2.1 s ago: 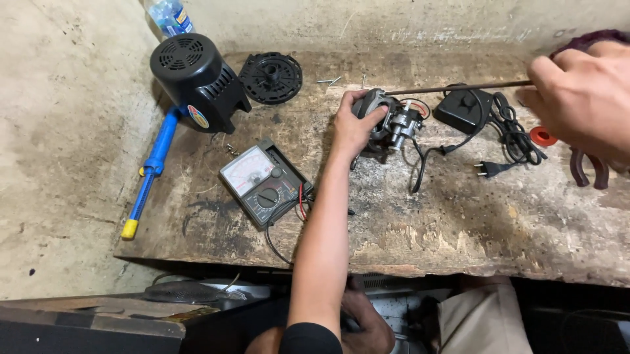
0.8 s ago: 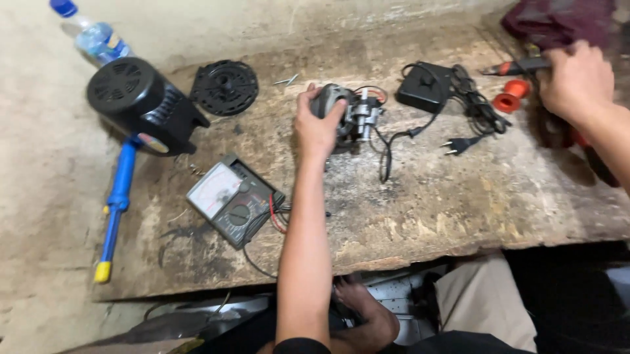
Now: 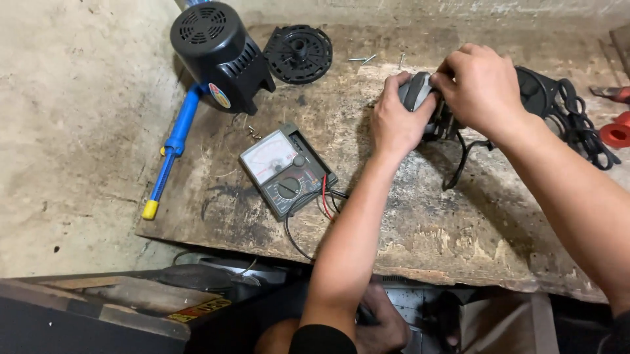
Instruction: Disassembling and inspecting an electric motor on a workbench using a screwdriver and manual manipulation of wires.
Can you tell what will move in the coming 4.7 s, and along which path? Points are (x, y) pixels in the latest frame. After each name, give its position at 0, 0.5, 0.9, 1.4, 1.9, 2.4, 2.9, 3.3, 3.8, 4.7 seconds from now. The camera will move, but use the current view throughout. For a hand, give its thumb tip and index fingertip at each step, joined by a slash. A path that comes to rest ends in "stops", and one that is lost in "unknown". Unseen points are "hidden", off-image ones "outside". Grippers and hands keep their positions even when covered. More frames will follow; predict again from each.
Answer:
grey electric motor: (429, 104) (431, 106) (441, 110) (449, 113) stops
long silver bolt: hidden hidden (450, 87) (465, 91) stops
left hand: (431, 96)/(408, 79) (435, 96)/(408, 78) (457, 113)/(432, 76) (469, 111)/(442, 81) (469, 111)/(445, 80) (470, 117)/(446, 83) stops
right hand: (436, 77)/(451, 77) (436, 75)/(450, 79) (457, 96)/(461, 87) (471, 94)/(477, 91) (472, 92)/(473, 92) (469, 94)/(475, 93) (470, 94)/(476, 95) (468, 95)/(473, 96) (468, 100)/(477, 90) (471, 94)/(474, 91)

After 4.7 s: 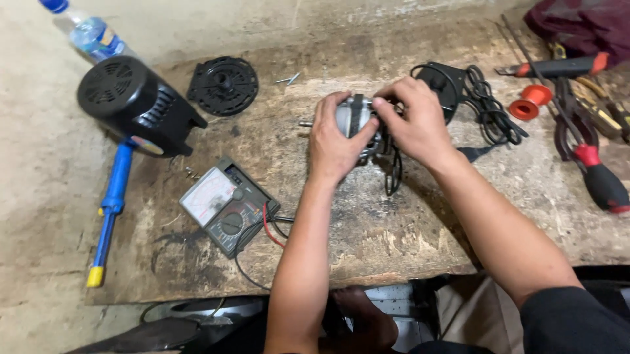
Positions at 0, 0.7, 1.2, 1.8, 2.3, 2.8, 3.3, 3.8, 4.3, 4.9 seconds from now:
grey electric motor: (360, 124) (360, 124) (340, 117) (344, 114) (388, 118) (381, 119) (376, 122) stops
long silver bolt: (370, 101) (385, 97) (342, 91) (301, 87) stops
left hand: (375, 124)/(348, 96) (372, 117)/(341, 95) (345, 113)/(319, 97) (345, 109)/(309, 94) (378, 121)/(349, 79) (374, 114)/(356, 82) (365, 112)/(351, 85) (365, 113)/(352, 86) (356, 109)/(347, 84) (354, 109)/(347, 83)
right hand: (376, 102)/(379, 99) (399, 98)/(400, 97) (306, 79)/(302, 72) (426, 89)/(442, 57) (376, 146)/(411, 94) (370, 161)/(410, 87) (408, 137)/(420, 101) (424, 113)/(426, 115) (417, 124)/(407, 122) (428, 115)/(434, 103)

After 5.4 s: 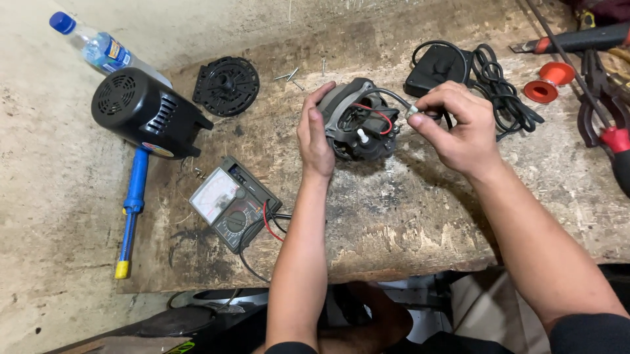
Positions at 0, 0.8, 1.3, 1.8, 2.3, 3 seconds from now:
left hand: (309, 110)/(331, 86) (341, 110)/(332, 86) (343, 110)/(335, 85) (342, 110)/(334, 86) (343, 111)/(334, 87) (349, 111)/(339, 87)
right hand: (408, 112)/(415, 109) (422, 101)/(407, 109) (426, 101)/(410, 102) (411, 119)/(402, 103) (392, 131)/(396, 122) (399, 139)/(399, 132)

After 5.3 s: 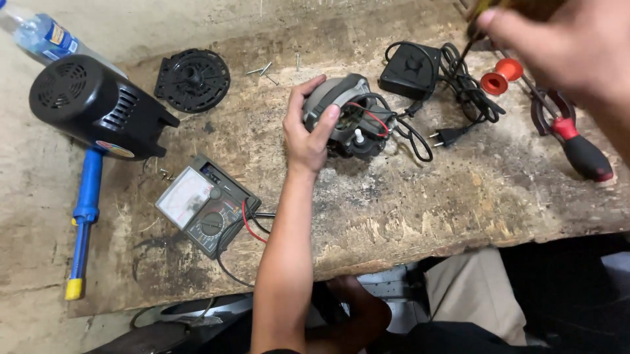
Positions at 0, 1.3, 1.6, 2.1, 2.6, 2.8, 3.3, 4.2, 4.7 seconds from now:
grey electric motor: (348, 116) (355, 125) (358, 130) (357, 128) (349, 122) (352, 124) (353, 124) (356, 126) (356, 121)
yellow and black screwdriver: (476, 28) (422, 109) (413, 110) (418, 108) (397, 95) (392, 104) (408, 96) (414, 100) (404, 87)
left hand: (335, 111)/(322, 82) (345, 118)/(336, 85) (353, 124)/(343, 91) (349, 118)/(341, 87) (336, 111)/(331, 84) (340, 114)/(336, 83) (343, 111)/(337, 82) (344, 111)/(341, 83) (342, 103)/(338, 80)
right hand: (481, 14)/outside (408, 106)/(441, 74) (393, 99)/(412, 78) (403, 80)/(425, 80) (373, 101)/(372, 50) (386, 91)/(375, 80) (374, 53)/(411, 61) (377, 51)/(464, 54) (399, 107)/(397, 86)

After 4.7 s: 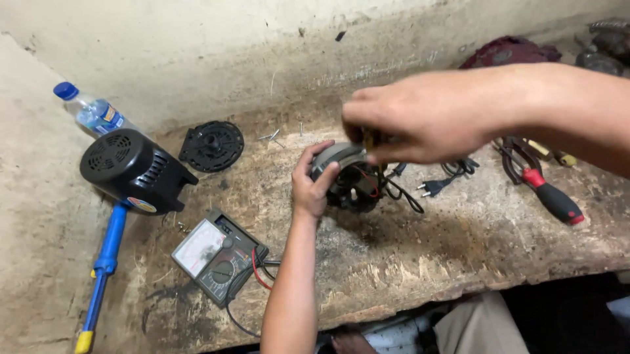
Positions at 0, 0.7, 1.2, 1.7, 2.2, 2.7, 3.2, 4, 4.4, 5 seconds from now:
grey electric motor: (348, 177) (348, 177) (345, 173) (351, 178) (334, 178) (344, 185) (337, 180) (350, 177) (349, 177) (335, 168)
yellow and black screwdriver: (374, 152) (382, 155) (404, 146) (377, 96) (310, 132) (315, 130) (365, 115) (364, 96) stops
black power cord with switch box: (377, 144) (377, 144) (377, 144) (375, 146) (355, 160) (352, 160) (361, 151) (390, 138) stops
left hand: (335, 164)/(332, 145) (336, 166)/(331, 146) (329, 163)/(324, 145) (339, 169)/(329, 147) (313, 173)/(314, 152) (330, 181)/(330, 155) (321, 171)/(317, 152) (341, 172)/(331, 150) (338, 170)/(328, 149) (317, 158)/(309, 147)
right hand: (375, 166)/(373, 151) (357, 137)/(387, 129) (418, 145)/(404, 123) (387, 87)/(401, 93) (325, 133)/(316, 122) (329, 128)/(319, 120) (378, 109)/(378, 99) (386, 163)/(389, 149) (388, 172)/(392, 160) (377, 187)/(381, 174)

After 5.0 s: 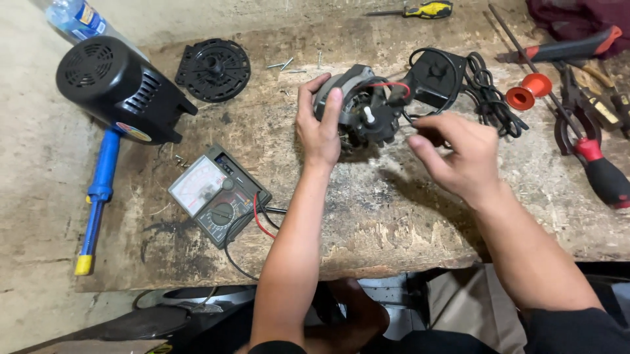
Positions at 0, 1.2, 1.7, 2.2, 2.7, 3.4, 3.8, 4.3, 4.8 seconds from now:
left hand: (339, 93)/(329, 77) (331, 92)/(328, 76) (333, 94)/(330, 77) (329, 101)/(335, 79) (342, 106)/(332, 83) stops
right hand: (406, 137)/(413, 122) (374, 138)/(395, 99) (367, 140)/(394, 94) (362, 142)/(392, 94) (362, 146)/(388, 99) (364, 144)/(388, 95) (365, 144)/(389, 95) (366, 142)/(390, 93) (365, 140)/(394, 98)

